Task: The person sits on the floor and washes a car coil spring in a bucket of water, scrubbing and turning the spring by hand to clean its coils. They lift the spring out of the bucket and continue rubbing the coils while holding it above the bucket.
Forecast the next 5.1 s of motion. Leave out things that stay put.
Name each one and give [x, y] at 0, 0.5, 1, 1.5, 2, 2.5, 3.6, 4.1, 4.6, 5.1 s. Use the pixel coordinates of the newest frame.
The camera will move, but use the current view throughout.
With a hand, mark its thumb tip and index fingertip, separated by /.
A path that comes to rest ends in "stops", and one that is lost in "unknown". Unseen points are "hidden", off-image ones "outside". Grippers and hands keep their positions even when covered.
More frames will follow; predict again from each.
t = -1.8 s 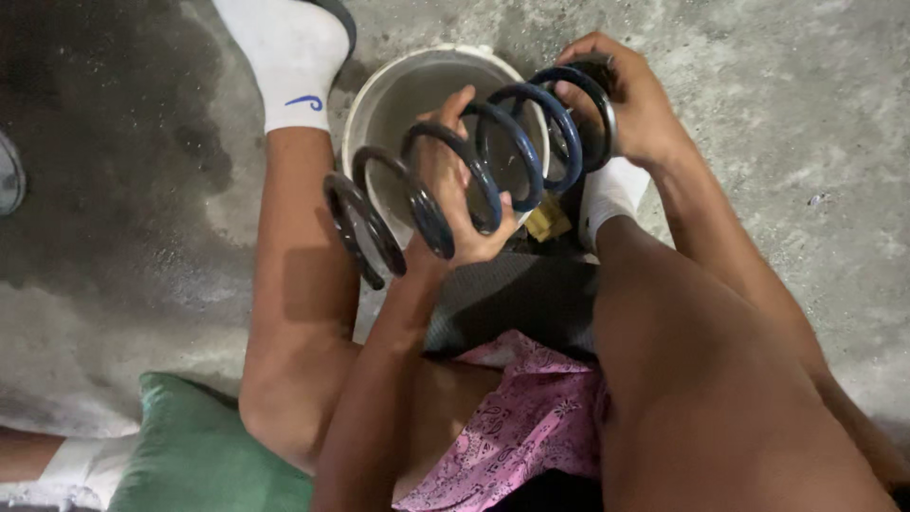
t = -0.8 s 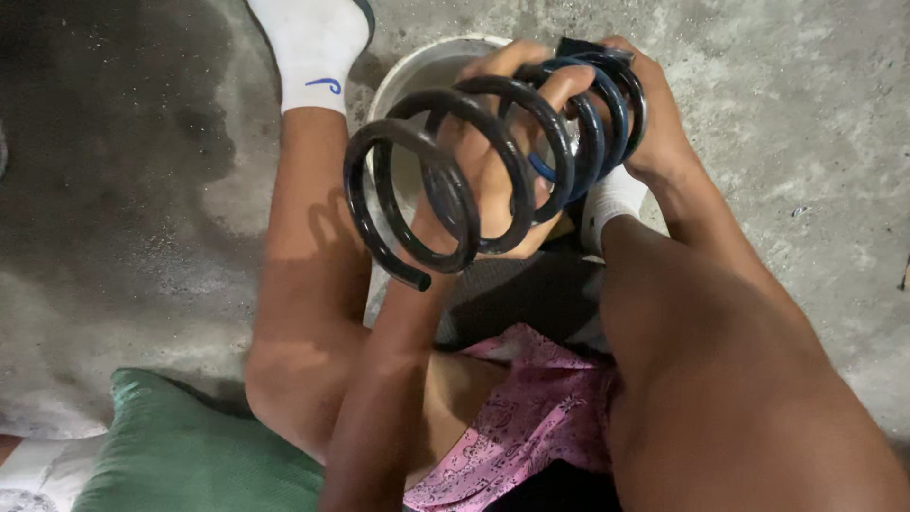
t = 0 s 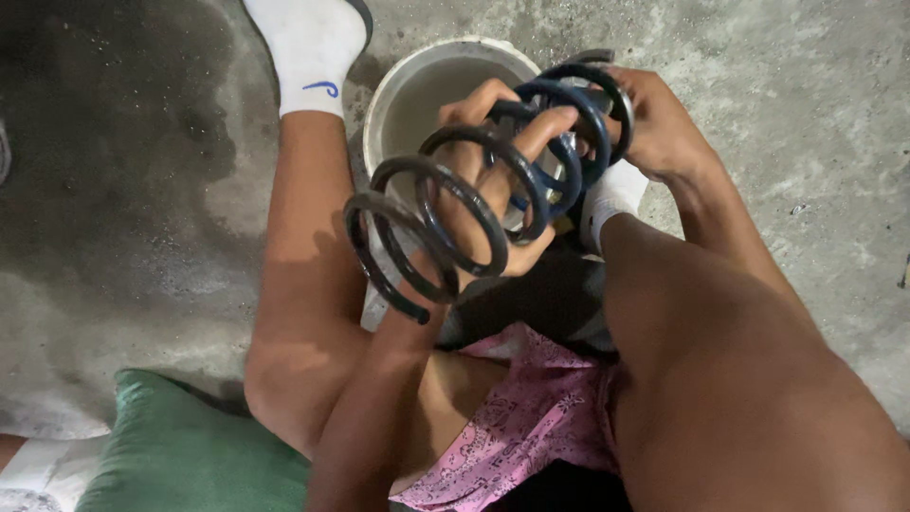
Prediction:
dark blue-black car coil spring: [491, 182] [484, 172] [497, 162] [486, 155] [481, 180] [491, 168] [483, 164] [490, 171] [498, 181] [383, 177]
small dark scrubbing pad: [600, 94] [608, 87] [637, 80] [666, 72] hidden hidden hidden hidden hidden hidden
left hand: [542, 209]/[570, 122] [544, 198]/[582, 121] [539, 177]/[568, 86] [544, 186]/[570, 100] [534, 207]/[570, 134] [540, 192]/[574, 113] [524, 199]/[550, 116] [534, 198]/[566, 121] [541, 211]/[578, 136] [460, 184]/[450, 73]
right hand: [580, 117]/[578, 108] [583, 108]/[579, 101] [572, 140]/[564, 103] [664, 108]/[662, 90] [542, 134]/[541, 111] [550, 159]/[550, 131] [581, 95]/[575, 79] [556, 127]/[566, 117] [585, 117]/[584, 101] [472, 162]/[464, 145]

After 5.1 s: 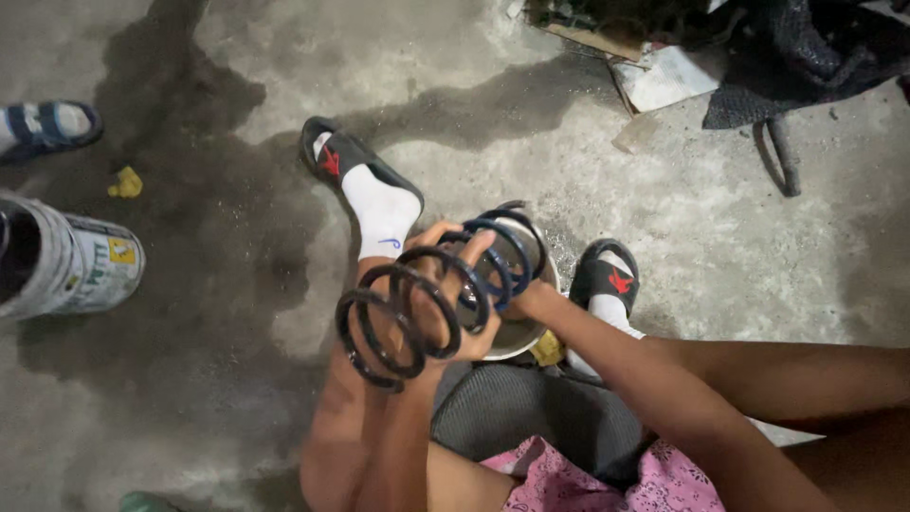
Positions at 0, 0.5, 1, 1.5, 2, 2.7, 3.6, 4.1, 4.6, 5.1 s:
dark blue-black car coil spring: [441, 294] [441, 279] [444, 288] [459, 302] [470, 300] [464, 304] [471, 305] stops
small dark scrubbing pad: hidden [546, 250] hidden hidden hidden hidden hidden hidden hidden [512, 213]
left hand: [489, 303]/[489, 235] [486, 290]/[468, 219] [487, 303]/[469, 241] [494, 321]/[497, 256] [511, 325]/[516, 262] [502, 315]/[513, 264] [504, 321]/[520, 275] [505, 320]/[520, 272] [505, 310]/[513, 273] [513, 321]/[522, 270]
right hand: [487, 308]/[481, 295] [534, 264]/[524, 255] [499, 256]/[503, 232] [513, 253]/[505, 240] [520, 245]/[515, 237] [514, 257]/[512, 241] [516, 255]/[513, 237] [521, 259]/[515, 240] [516, 239]/[509, 219] [516, 220]/[521, 225]

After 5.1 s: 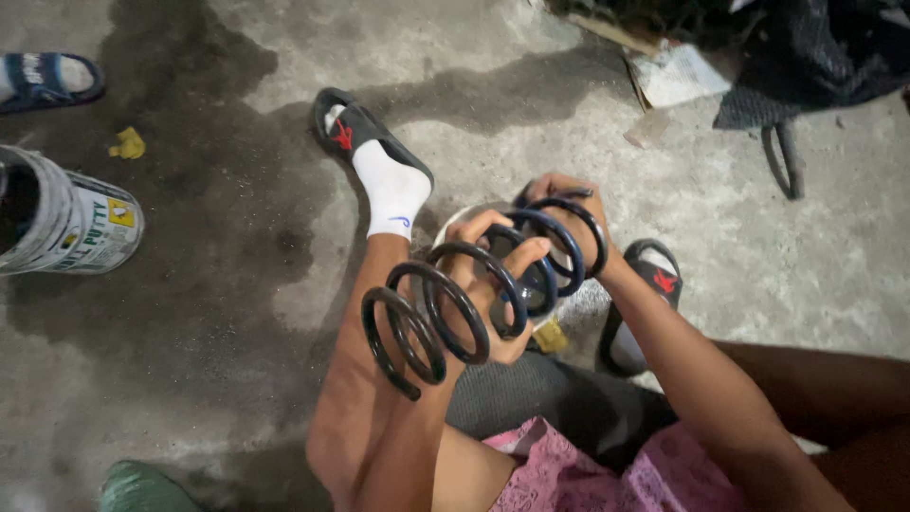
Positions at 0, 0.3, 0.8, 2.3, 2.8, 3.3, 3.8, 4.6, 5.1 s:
dark blue-black car coil spring: [483, 289] [476, 293] [468, 295] [470, 284] [477, 288] [487, 289] [490, 285] [481, 261] [483, 268]
left hand: [529, 297]/[546, 243] [517, 288]/[535, 243] [505, 303]/[530, 247] [505, 305]/[526, 247] [511, 297]/[533, 249] [523, 300]/[543, 250] [530, 302]/[546, 244] [513, 284]/[520, 224] [511, 282]/[530, 230]
right hand: [530, 203]/[534, 209] [527, 237]/[520, 209] [537, 225]/[532, 222] [524, 210]/[530, 209] [525, 214]/[535, 213] [529, 231]/[530, 220] [542, 250]/[532, 222] [523, 197]/[531, 207] [527, 201]/[524, 200]

